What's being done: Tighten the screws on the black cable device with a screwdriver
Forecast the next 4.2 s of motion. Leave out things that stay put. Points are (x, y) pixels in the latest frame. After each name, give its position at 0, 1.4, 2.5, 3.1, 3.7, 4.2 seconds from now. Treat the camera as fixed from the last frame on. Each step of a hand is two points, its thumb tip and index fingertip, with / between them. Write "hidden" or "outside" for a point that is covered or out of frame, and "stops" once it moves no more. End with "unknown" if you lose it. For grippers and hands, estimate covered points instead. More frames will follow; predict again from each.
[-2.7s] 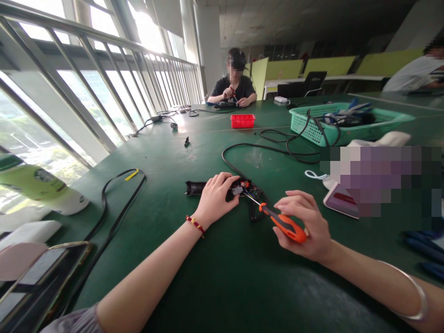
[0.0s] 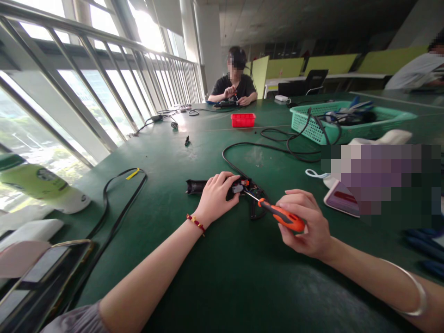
right hand: (279, 223)/(278, 211) (274, 226)/(274, 213) (272, 222)/(267, 217) (274, 221)/(267, 216) (270, 222)/(271, 211) (282, 226)/(272, 206)

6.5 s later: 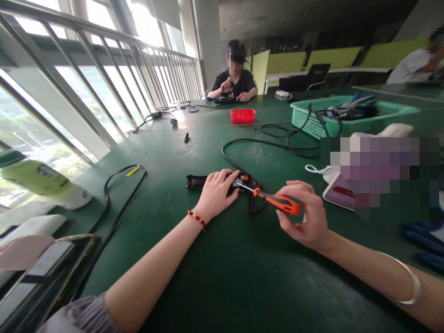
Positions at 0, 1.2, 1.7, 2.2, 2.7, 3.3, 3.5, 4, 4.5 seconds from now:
orange and black screwdriver: (273, 200) (274, 202) (272, 200) (272, 199) (276, 211) (275, 208) (275, 212) (275, 207) (275, 208)
left hand: (237, 189)/(239, 173) (237, 189)/(240, 173) (237, 189)/(239, 170) (236, 189)/(229, 176) stops
right hand: (276, 211)/(280, 195) (274, 212)/(277, 198) (275, 210)/(278, 196) (275, 209)/(276, 196) (273, 219)/(274, 206) stops

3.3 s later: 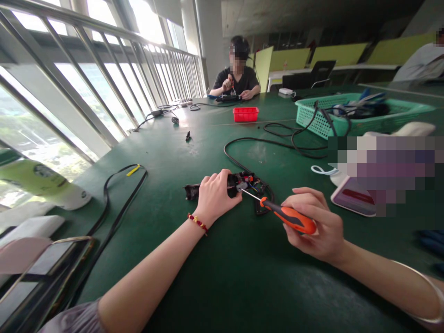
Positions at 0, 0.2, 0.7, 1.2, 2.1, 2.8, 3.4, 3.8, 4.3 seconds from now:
right hand: (283, 223)/(286, 212) (279, 226)/(284, 212) (281, 221)/(286, 212) (280, 223)/(284, 211) (281, 220)/(287, 205) (281, 218)/(286, 203) (282, 215)/(288, 200) (282, 217)/(287, 203) (283, 215)/(289, 199)

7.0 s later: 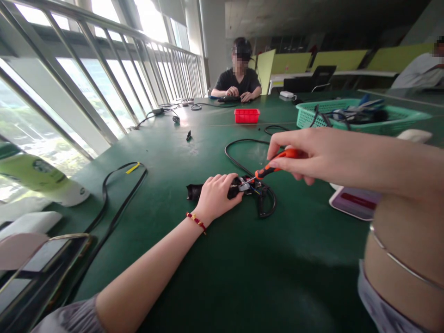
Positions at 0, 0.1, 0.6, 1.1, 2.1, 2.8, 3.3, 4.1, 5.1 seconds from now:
orange and black screwdriver: (273, 166) (273, 165) (276, 168) (267, 171) (266, 169) (268, 173) (269, 170) (270, 170) hidden
right hand: (266, 165)/(274, 171) (269, 171)/(273, 172) (272, 173)/(278, 173) (266, 162)/(267, 171) (263, 161)/(266, 165) (260, 171)/(265, 176) (265, 167)/(267, 174) (263, 159)/(268, 168) unknown

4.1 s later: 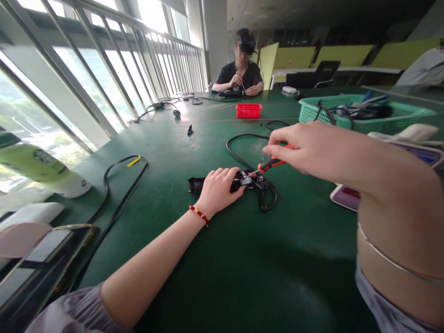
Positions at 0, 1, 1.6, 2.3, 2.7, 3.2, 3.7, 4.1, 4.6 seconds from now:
orange and black screwdriver: (273, 162) hidden (270, 162) (267, 161) (266, 158) (266, 153) (270, 158) (272, 161) (268, 159)

